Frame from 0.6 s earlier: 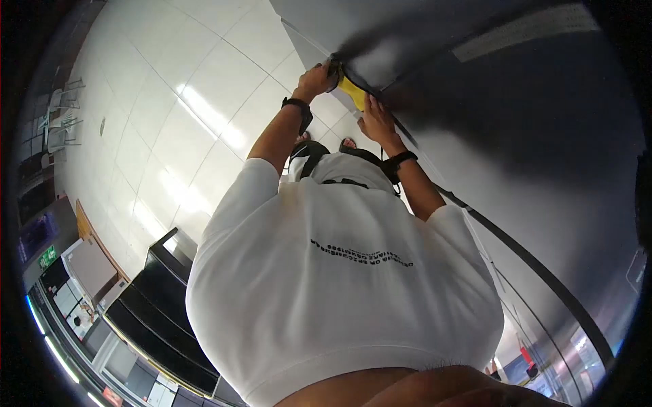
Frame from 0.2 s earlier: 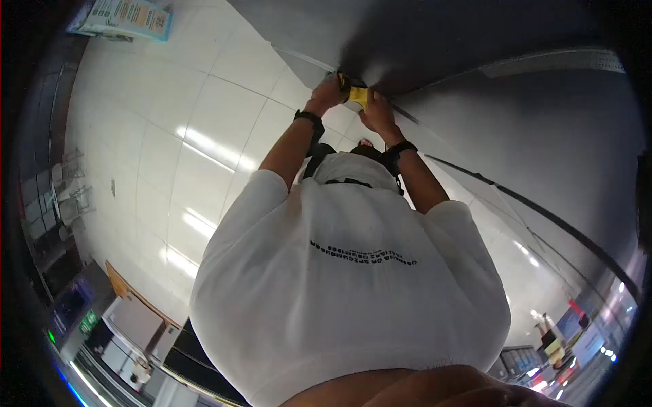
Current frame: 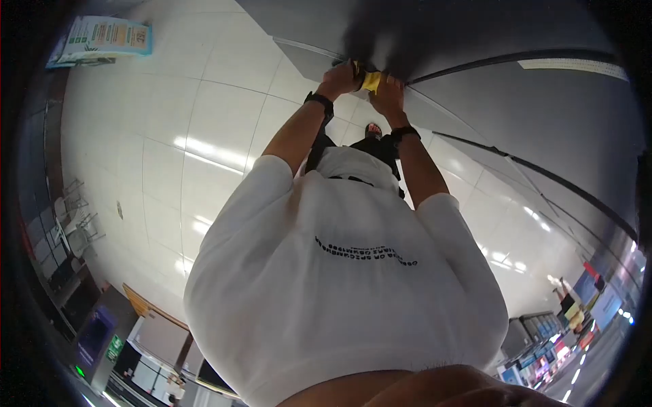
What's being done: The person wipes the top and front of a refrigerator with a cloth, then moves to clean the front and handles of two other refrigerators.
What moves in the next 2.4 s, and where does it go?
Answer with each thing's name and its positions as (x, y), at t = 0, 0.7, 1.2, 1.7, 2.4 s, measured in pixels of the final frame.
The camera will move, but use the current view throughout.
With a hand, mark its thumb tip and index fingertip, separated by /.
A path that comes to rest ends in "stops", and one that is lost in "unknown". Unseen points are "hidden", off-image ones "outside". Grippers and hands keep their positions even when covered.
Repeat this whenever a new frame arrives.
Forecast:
yellow and grey cloth: (370, 80) (347, 107) (320, 111) (303, 92) (326, 129)
dark grey refrigerator drawer: (336, 63) (333, 69) (315, 80) (305, 80) (312, 87)
left hand: (362, 77)/(351, 64) (353, 87)/(334, 71) (323, 98)/(314, 84) (299, 79)/(300, 64) (326, 128)/(330, 111)
right hand: (371, 91)/(382, 73) (353, 117)/(358, 97) (318, 129)/(327, 108) (298, 103)/(312, 84) (323, 139)/(331, 126)

